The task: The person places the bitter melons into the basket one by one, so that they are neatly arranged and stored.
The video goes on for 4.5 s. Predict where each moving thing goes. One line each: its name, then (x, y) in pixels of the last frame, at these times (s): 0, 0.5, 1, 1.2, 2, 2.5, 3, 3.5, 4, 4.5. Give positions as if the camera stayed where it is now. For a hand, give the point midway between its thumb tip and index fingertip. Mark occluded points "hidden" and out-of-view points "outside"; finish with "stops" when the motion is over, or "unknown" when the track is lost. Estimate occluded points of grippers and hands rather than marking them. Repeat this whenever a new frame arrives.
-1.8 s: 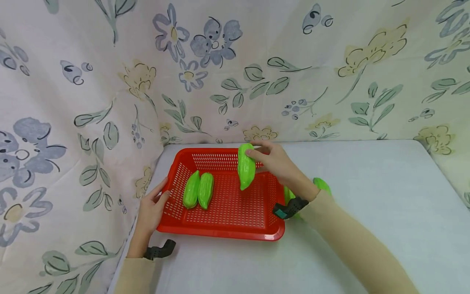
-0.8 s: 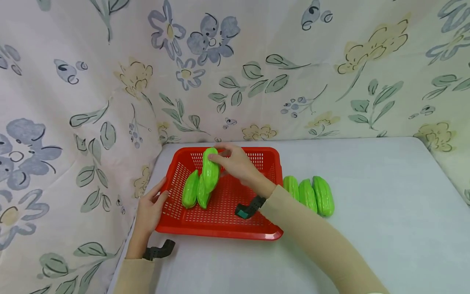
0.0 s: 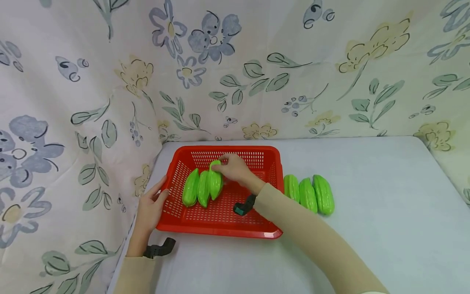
right hand: (213, 164) (217, 172) (217, 175) (217, 175) (213, 158) (215, 155) (242, 150) (282, 150) (320, 149) (339, 147)

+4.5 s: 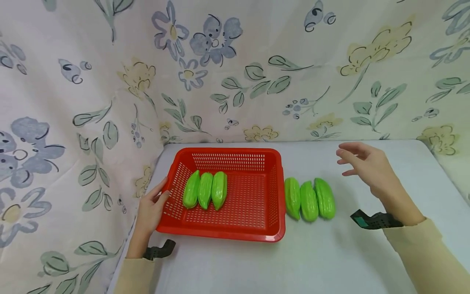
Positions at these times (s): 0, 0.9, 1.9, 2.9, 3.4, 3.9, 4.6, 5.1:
green bitter melon: (325, 198) (325, 198) (325, 198) (336, 179) (339, 170) (315, 166) (258, 171) (228, 173)
right hand: (340, 150) (323, 182) (320, 185) (336, 162) (340, 152) (315, 148) (256, 155) (225, 158)

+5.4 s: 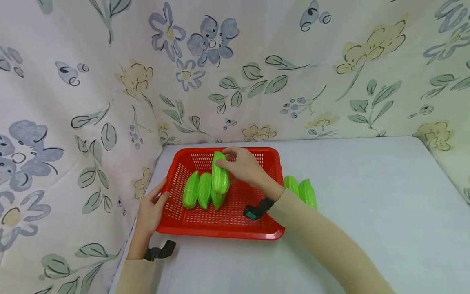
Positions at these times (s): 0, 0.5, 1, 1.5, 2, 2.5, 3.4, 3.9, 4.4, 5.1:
green bitter melon: (220, 173) (224, 182) (230, 182) (232, 190) (233, 190) stops
right hand: (217, 159) (222, 167) (228, 169) (227, 180) (228, 178) (225, 166) (225, 161) (240, 163) (276, 159) (313, 161)

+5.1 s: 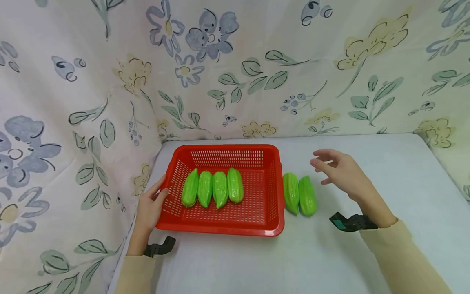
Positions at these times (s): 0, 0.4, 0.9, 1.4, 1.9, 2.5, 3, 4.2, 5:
green bitter melon: (307, 196) (307, 196) (307, 197) (307, 198) (310, 194) (319, 175) (318, 174) (266, 172) (246, 182)
right hand: (313, 158) (307, 172) (301, 184) (301, 184) (304, 179) (317, 159) (316, 158) (262, 157) (241, 168)

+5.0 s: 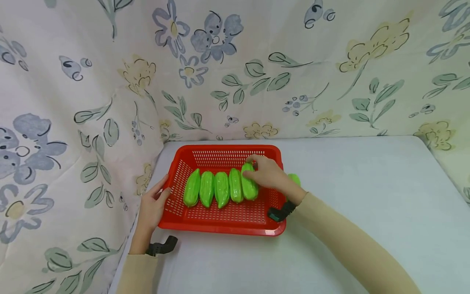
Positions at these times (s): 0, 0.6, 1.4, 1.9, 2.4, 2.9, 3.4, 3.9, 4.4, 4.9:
right hand: (243, 168) (244, 172) (245, 177) (243, 161) (245, 156) (266, 154) (298, 152) (310, 155) (302, 164) (291, 177)

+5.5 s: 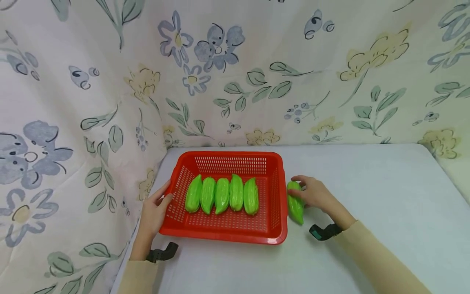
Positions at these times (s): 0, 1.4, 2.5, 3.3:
green bitter melon: (295, 203) (305, 179) (263, 175) (260, 187)
right hand: (289, 187) (302, 163) (259, 159) (253, 176)

